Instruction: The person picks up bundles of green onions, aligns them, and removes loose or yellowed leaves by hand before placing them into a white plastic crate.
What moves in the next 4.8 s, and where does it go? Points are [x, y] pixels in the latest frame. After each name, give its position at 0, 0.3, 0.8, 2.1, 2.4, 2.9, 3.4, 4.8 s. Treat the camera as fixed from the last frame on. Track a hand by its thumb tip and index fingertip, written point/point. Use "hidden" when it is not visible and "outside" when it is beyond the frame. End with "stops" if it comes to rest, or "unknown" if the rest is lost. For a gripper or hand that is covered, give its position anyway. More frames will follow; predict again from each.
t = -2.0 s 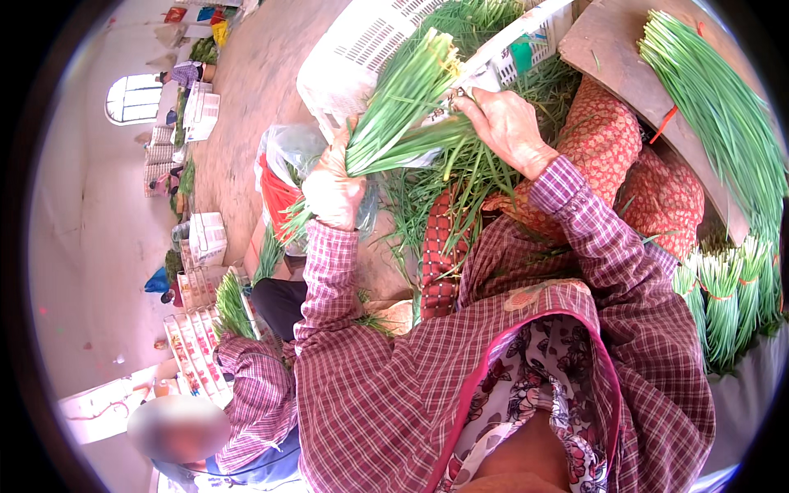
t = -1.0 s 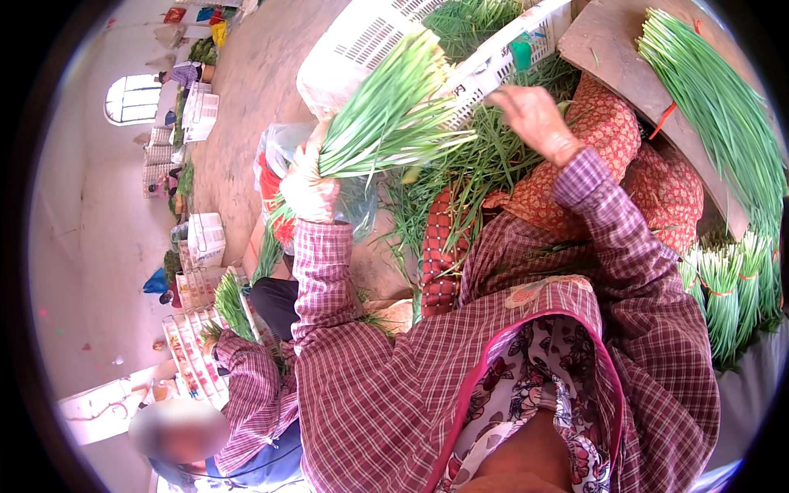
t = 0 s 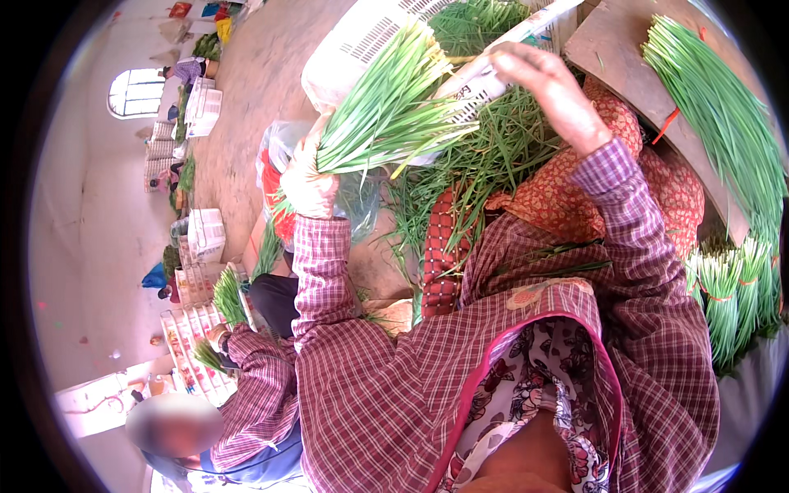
bunch of green onions: [372, 118] [378, 114] [376, 115] [374, 115] [382, 111] [376, 119] [391, 117] [386, 129]
left hand: [334, 147]/[325, 118] [341, 145]/[330, 109] [343, 145]/[330, 110] [362, 173]/[368, 164] [371, 170]/[378, 158] [374, 179]/[379, 162] [383, 181]/[394, 162] [384, 190]/[390, 173]
right hand: [495, 56]/[484, 53] [466, 103]/[463, 91] [510, 60]/[494, 51] [510, 95]/[501, 76] [446, 119]/[438, 100] [524, 82]/[511, 76] [451, 89]/[454, 79] [506, 71]/[513, 58]

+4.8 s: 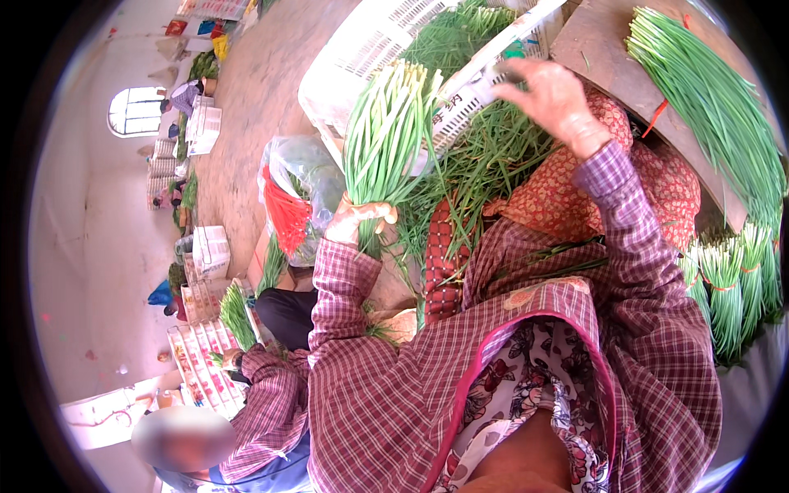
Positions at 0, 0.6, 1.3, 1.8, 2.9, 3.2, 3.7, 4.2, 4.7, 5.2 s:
bunch of green onions: [382, 145] [397, 142] [400, 146] [403, 153] [400, 153] [401, 155] [390, 143] [391, 140] [392, 143] [394, 146]
left hand: [383, 207]/[389, 189] [385, 202]/[387, 180] [376, 186]/[370, 155] [366, 185]/[370, 149] [351, 187]/[359, 145] [347, 187]/[359, 145] [360, 176]/[345, 147] [362, 172]/[345, 147] [366, 171]/[351, 149] [366, 176]/[349, 152]
right hand: [497, 81]/[504, 66] [498, 68]/[507, 58] [496, 63]/[494, 47] [482, 64]/[491, 58] [480, 77]/[466, 65] [480, 95]/[474, 85] [502, 77]/[505, 70] [443, 84]/[458, 71] [447, 98]/[455, 87] [476, 69]/[484, 66]

